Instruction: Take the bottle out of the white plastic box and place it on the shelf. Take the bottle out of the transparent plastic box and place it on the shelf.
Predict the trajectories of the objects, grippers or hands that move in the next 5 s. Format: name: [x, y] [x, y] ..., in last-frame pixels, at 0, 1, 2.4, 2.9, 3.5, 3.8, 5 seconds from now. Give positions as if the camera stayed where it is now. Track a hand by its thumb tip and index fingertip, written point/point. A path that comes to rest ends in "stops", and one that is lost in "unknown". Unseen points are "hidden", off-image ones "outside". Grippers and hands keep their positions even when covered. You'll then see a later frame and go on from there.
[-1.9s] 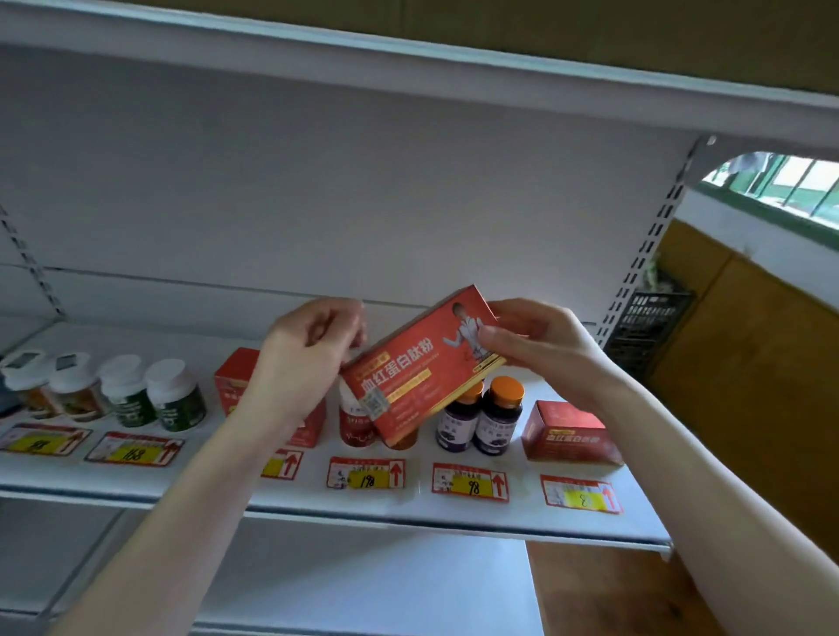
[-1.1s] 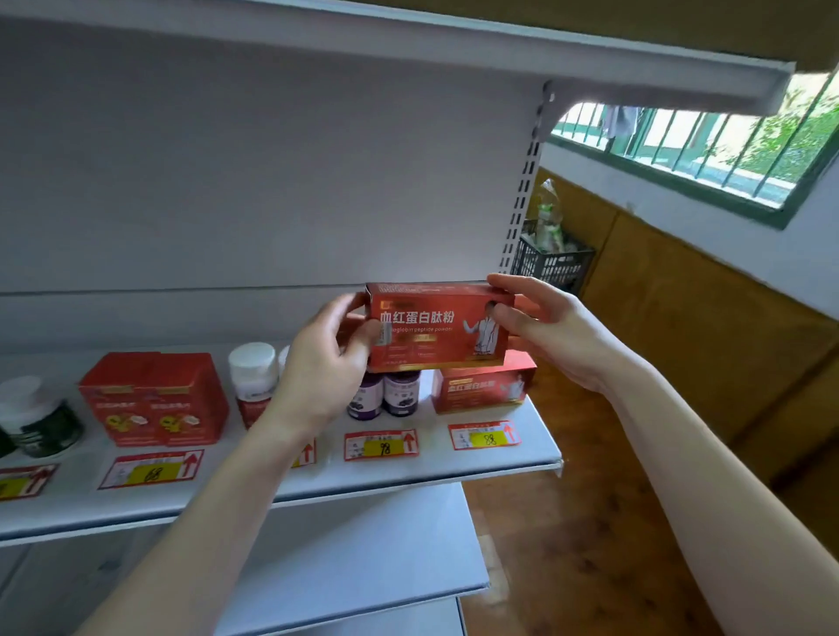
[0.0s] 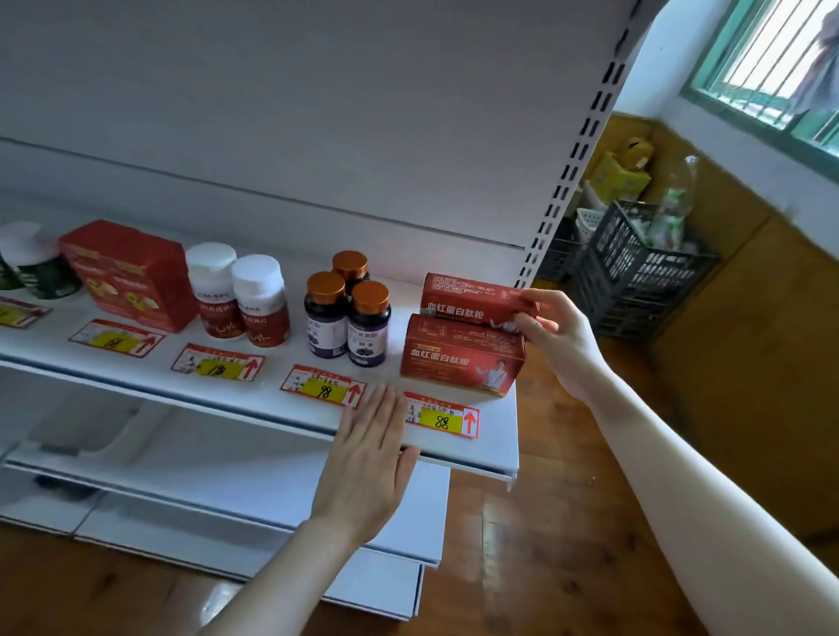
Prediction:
red carton with white lettering: [477, 303] [456, 310] hidden hidden hidden hidden hidden
left hand: [409, 431]/[392, 395] [411, 422]/[402, 392] outside outside outside outside outside
right hand: [519, 311]/[521, 293] [488, 290]/[486, 287] outside outside outside outside outside

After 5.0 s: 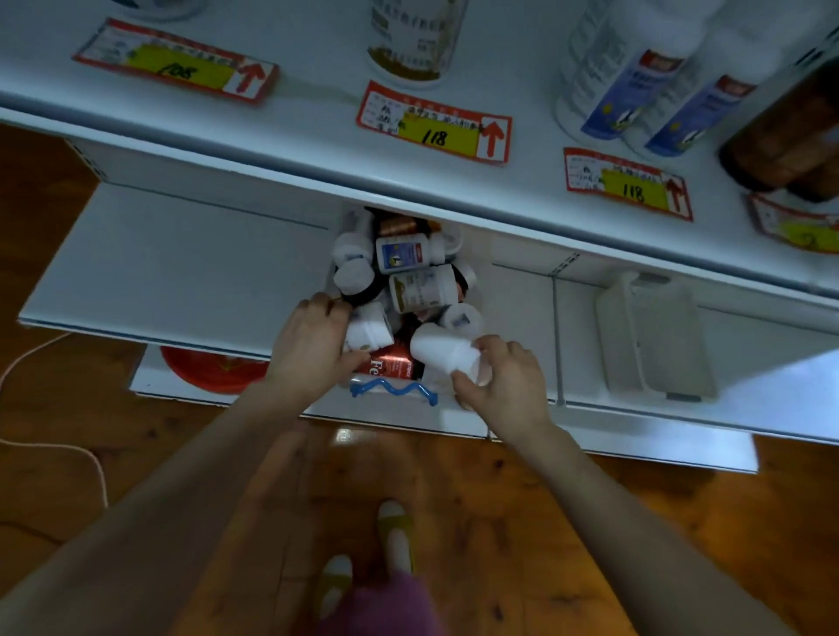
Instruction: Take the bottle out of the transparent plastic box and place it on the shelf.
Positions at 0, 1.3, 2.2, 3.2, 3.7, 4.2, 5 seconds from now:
white bottle with blue label: [447, 351] outside outside outside outside stops
white jar with gold label: [368, 330] outside outside outside outside outside outside
right hand: [454, 367]/[476, 337] outside outside outside outside unknown

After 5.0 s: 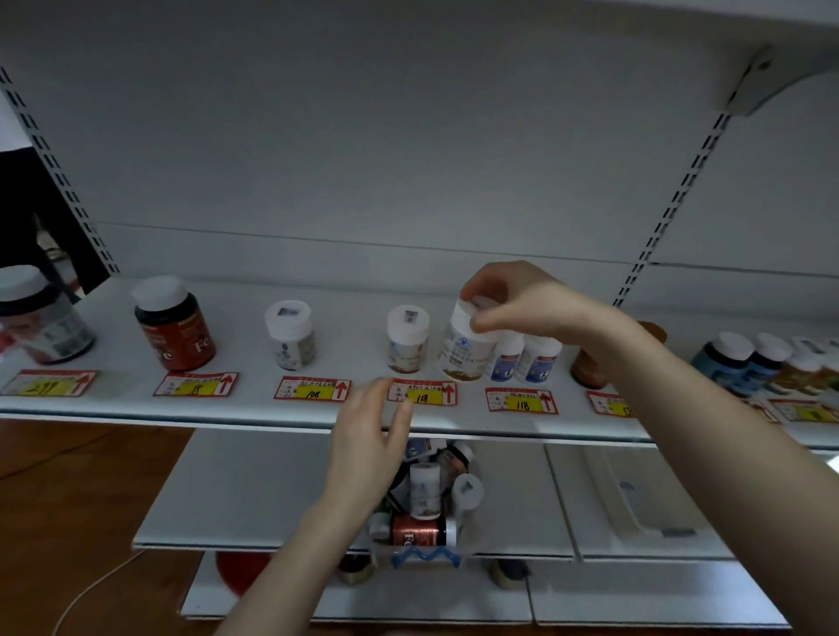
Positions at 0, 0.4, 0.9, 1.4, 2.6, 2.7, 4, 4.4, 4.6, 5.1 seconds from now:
white jar with gold label: [471, 340] [454, 349] [446, 343] stops
white jar with gold label: [425, 489] [425, 489] [425, 489] [425, 489] [425, 489] [425, 489] [409, 560] [352, 560] [306, 534] [206, 441]
white jar with grey label: [467, 496] [467, 496] [467, 496] [467, 496] [467, 496] [466, 498] [507, 537] [455, 481] [422, 458] [322, 387]
left hand: [405, 396]/[391, 376] [406, 434]/[382, 412] [403, 419]/[381, 420] [412, 433]/[387, 408] [417, 532]/[409, 516] [418, 515]/[407, 495] [433, 578]/[397, 516] [396, 576]/[324, 501] [345, 552]/[283, 483] [235, 453]/[184, 397]
right hand: [469, 317]/[455, 290] [451, 334]/[444, 309] [443, 332]/[434, 312] [441, 317]/[442, 300] [470, 505]/[469, 483] [466, 506]/[465, 482] [534, 566]/[534, 520] [483, 460]/[488, 456] [435, 399]/[436, 427] [323, 376]/[311, 362]

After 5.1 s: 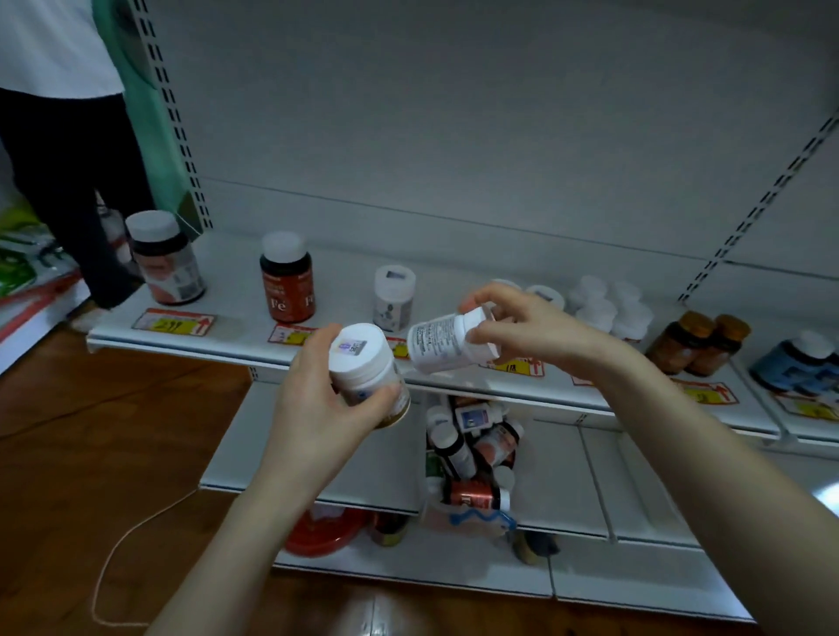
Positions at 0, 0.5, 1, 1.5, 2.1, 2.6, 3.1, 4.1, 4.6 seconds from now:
white jar with gold label: [368, 375] [343, 347] [342, 336] [327, 338] [327, 343] [324, 304] [412, 331] [514, 250] [498, 274]
white jar with grey label: [452, 341] [432, 333] [444, 313] [435, 303] stops
left hand: [406, 386]/[368, 332] [372, 364]/[343, 304] [374, 349]/[333, 294] [361, 352]/[322, 302] [363, 351]/[323, 304] [323, 287]/[320, 289] [405, 320]/[412, 297] [490, 385]/[463, 374] [489, 384]/[466, 366]
right hand: [462, 329]/[455, 315] [436, 320]/[446, 305] [435, 300]/[428, 274] [420, 298]/[421, 266] [415, 299]/[419, 267] [374, 285]/[366, 287] [436, 324]/[439, 321] [512, 229]/[511, 222] [492, 270]/[490, 261]

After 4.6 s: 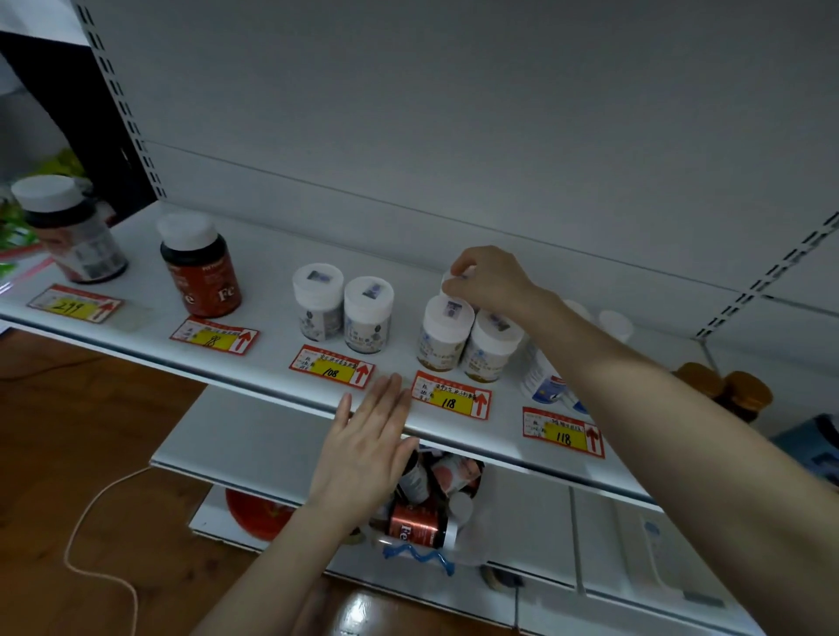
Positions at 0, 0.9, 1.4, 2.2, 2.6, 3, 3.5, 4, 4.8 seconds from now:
white bottle with blue label: [430, 441] [430, 441] [430, 441] [435, 442] [443, 454] [443, 540] [537, 586] [668, 356] [577, 281]
dark bottle with pink and white label: [413, 477] [413, 477] [413, 477] [410, 472] [400, 480] [373, 552] [378, 588] [519, 445] [525, 393]
left hand: [412, 423]/[398, 393] [366, 591]/[368, 567] [375, 499]/[375, 478] [415, 480]/[392, 454] [409, 501]/[389, 461] [392, 576]/[367, 523] [408, 604]/[379, 543] [573, 437]/[539, 379] [585, 365]/[517, 319]
right hand: [444, 281]/[449, 269] [447, 387]/[443, 381] [447, 552]/[448, 541] [453, 447]/[456, 414] [452, 467]/[469, 450] [460, 546]/[476, 523] [586, 561]/[600, 531] [720, 320]/[728, 316] [556, 261]/[561, 239]

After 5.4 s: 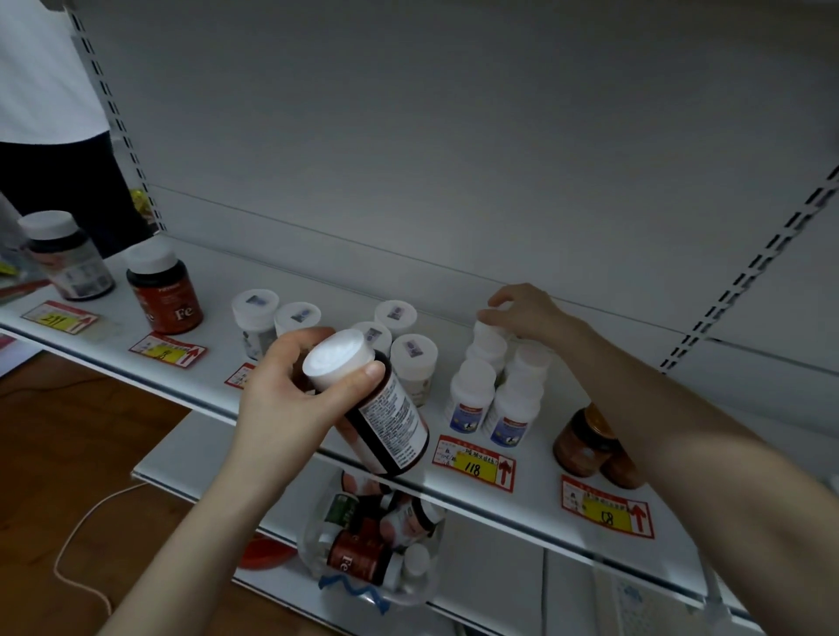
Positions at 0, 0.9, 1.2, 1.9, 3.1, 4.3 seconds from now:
dark bottle with pink and white label: [368, 404] [176, 301] [27, 283] outside [68, 260] [40, 262]
left hand: [376, 371]/[348, 332] [156, 284]/[182, 256] [73, 294]/[26, 222] outside [47, 332]/[17, 308] [178, 457]/[199, 422]
right hand: [477, 311]/[487, 299] [211, 337]/[198, 299] [92, 281]/[91, 249] outside [72, 242]/[84, 215] [203, 256]/[226, 247]

